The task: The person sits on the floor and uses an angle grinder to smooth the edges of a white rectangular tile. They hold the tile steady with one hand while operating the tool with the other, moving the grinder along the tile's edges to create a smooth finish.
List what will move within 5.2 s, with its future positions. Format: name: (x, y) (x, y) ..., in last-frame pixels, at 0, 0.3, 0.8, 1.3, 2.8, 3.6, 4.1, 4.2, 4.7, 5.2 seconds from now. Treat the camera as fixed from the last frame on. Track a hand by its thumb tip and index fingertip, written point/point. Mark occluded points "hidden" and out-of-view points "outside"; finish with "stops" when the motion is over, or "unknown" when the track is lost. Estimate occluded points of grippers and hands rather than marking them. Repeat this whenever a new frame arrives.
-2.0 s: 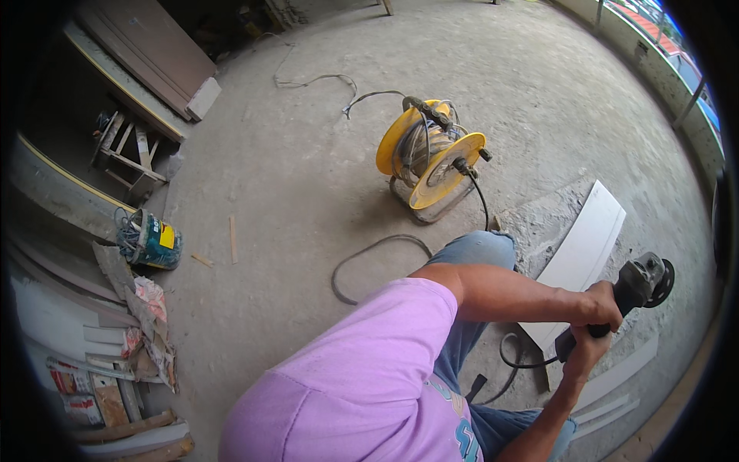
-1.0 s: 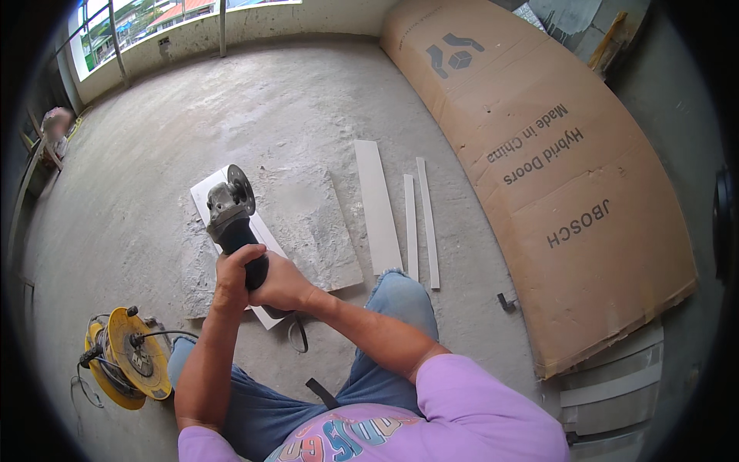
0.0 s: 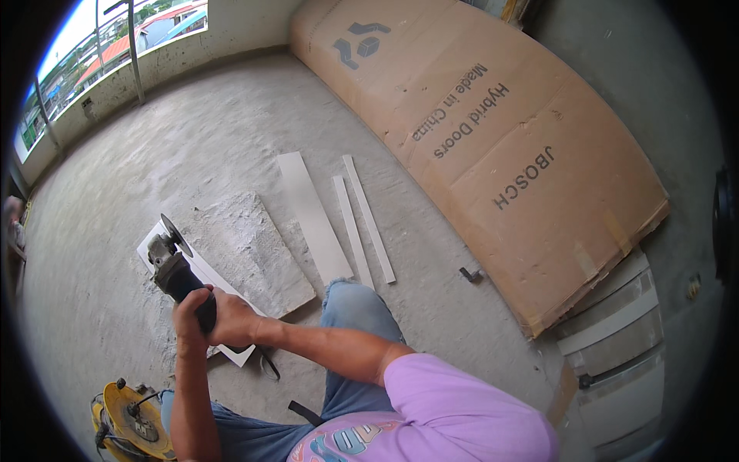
corded angle grinder: (178, 280) (182, 279) (183, 282) (178, 284) (178, 283) (177, 284) (176, 285) (177, 284) (190, 274) (193, 270)
left hand: (201, 290)/(208, 286) (205, 292)/(212, 287) (205, 292)/(212, 284) (203, 295)/(204, 280) (203, 294)/(207, 282) (203, 294)/(207, 283) (202, 295)/(207, 283) (202, 294)/(207, 282) (211, 281)/(211, 272) (213, 279)/(210, 272)
right hand: (207, 336)/(207, 290) (208, 335)/(212, 287) (211, 337)/(213, 287) (208, 334)/(212, 286) (208, 336)/(214, 286) (208, 336)/(214, 287) (207, 335)/(212, 286) (208, 335)/(212, 286) (216, 323)/(212, 289) (216, 320)/(213, 286)

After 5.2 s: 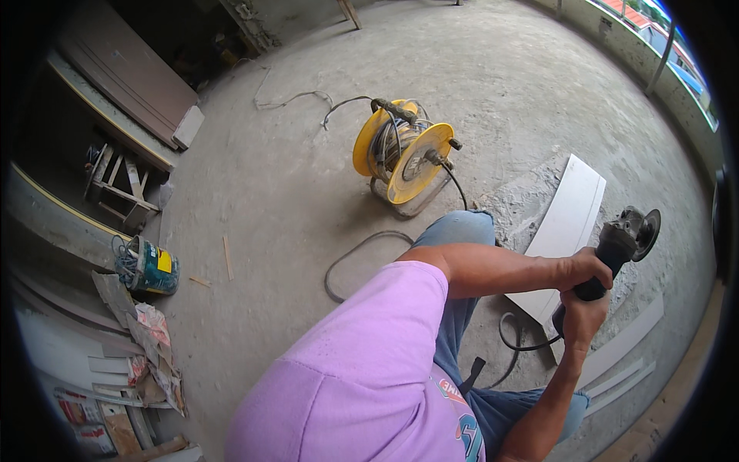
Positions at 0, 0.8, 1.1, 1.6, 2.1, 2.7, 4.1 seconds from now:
corded angle grinder: (611, 256) (613, 255) (612, 256) (612, 255) (612, 256) (613, 267) (578, 226)
left hand: (609, 283)/(610, 276) (610, 284)/(611, 276) (609, 284)/(611, 276) (610, 284)/(611, 276) (609, 284)/(610, 276) (557, 284)/(552, 257) (582, 251)/(576, 247)
right hand: (569, 283)/(594, 276) (569, 284)/(595, 276) (569, 283)/(595, 277) (569, 283)/(595, 276) (569, 283)/(594, 276) (577, 288)/(591, 286) (541, 257)/(560, 264)

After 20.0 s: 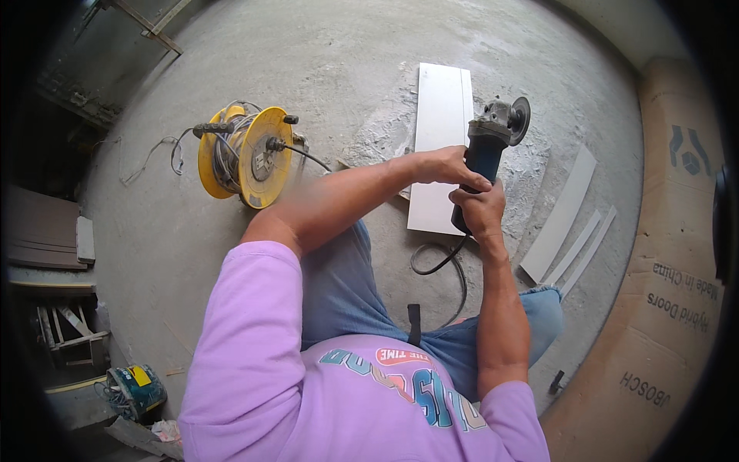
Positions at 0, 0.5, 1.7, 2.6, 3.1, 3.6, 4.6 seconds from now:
corded angle grinder: (484, 156) (477, 143) (449, 77) stops
left hand: (486, 191)/(475, 173) (421, 146)/(398, 125) (418, 172)/(407, 140) stops
right hand: (453, 193)/(472, 179) (458, 171)/(476, 166) (435, 94)/(448, 100) stops

